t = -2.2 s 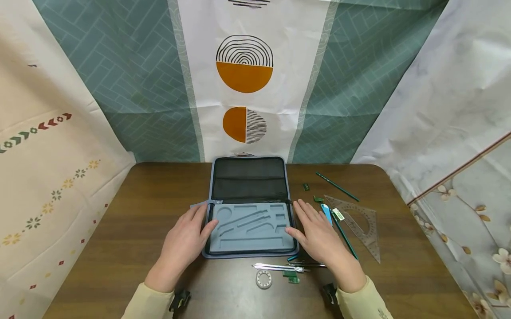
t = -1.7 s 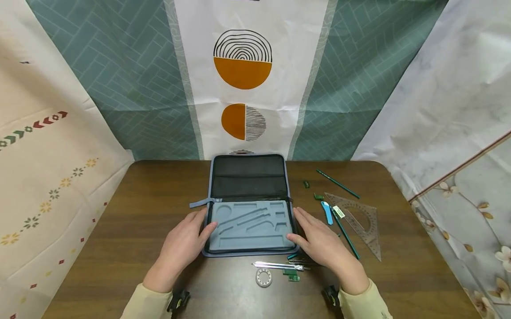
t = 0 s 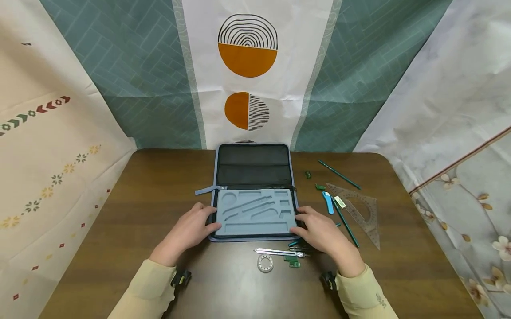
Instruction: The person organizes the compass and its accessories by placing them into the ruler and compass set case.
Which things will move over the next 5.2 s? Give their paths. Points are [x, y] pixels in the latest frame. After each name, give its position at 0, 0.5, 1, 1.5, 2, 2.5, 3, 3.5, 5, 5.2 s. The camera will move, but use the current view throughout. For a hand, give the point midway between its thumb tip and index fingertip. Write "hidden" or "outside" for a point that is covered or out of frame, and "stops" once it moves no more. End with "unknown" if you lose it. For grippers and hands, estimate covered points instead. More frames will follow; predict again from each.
small round tape roll: [265, 263] [265, 263] [265, 263] [265, 263] [265, 263] [265, 263] [265, 266] [264, 266] [260, 241] [258, 229]
right hand: [291, 225] [293, 225] [294, 226] [290, 229] [273, 248] [262, 268] [260, 271] [259, 271] [255, 243] [252, 232]

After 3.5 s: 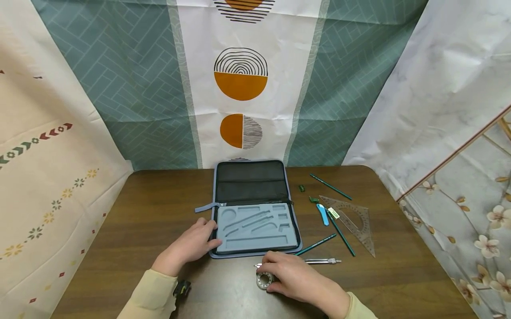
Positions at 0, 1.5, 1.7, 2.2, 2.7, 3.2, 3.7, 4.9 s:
small round tape roll: [264, 279] [260, 253] [257, 241] [247, 224] [239, 215] [232, 212] stops
right hand: [260, 284] [255, 255] [252, 245] [242, 227] [232, 217] [226, 214] [222, 214] [223, 217]

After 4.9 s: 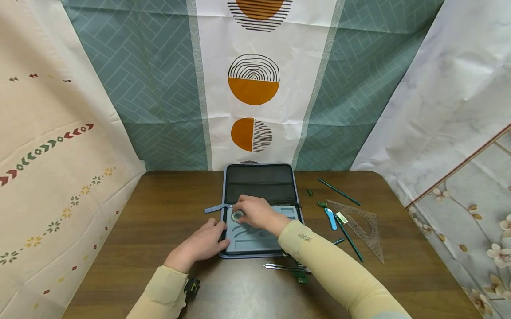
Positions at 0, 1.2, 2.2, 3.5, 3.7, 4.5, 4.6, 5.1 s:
right hand: [233, 218] [237, 218] [275, 199] [303, 192] stops

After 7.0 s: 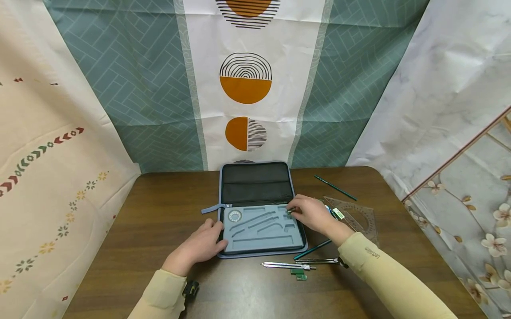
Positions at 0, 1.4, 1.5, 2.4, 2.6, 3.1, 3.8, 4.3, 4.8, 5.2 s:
right hand: [287, 213] [283, 218] [283, 218] [284, 218] [284, 218] [291, 210] [313, 202] stops

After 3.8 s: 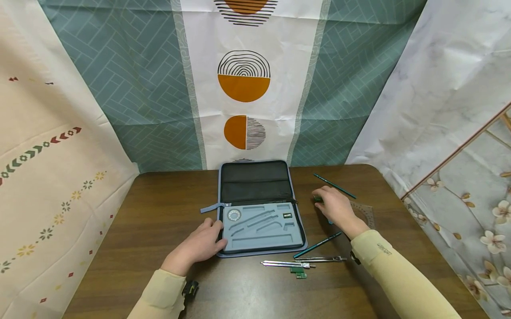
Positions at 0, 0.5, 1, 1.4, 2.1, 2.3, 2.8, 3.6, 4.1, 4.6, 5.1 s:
green angled pen adapter: [318, 199] [317, 199] [317, 199] [316, 198] [312, 198] [312, 201] [310, 206] [309, 210] [307, 214] [299, 221] [293, 224]
right hand: [312, 200] [314, 200] [313, 199] [312, 198] [309, 199] [309, 202] [306, 205] [304, 211] [303, 213] [296, 219] [290, 223]

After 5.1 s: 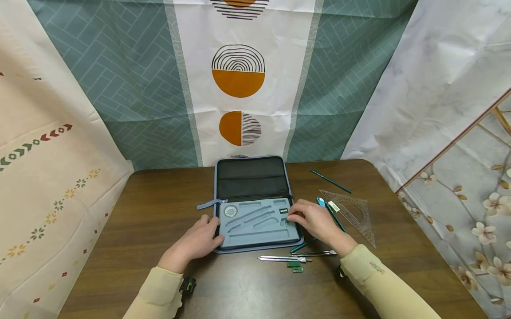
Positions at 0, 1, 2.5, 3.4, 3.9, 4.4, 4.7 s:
right hand: [286, 219] [281, 221] [281, 219] [295, 210] [315, 205] [328, 205] [330, 206]

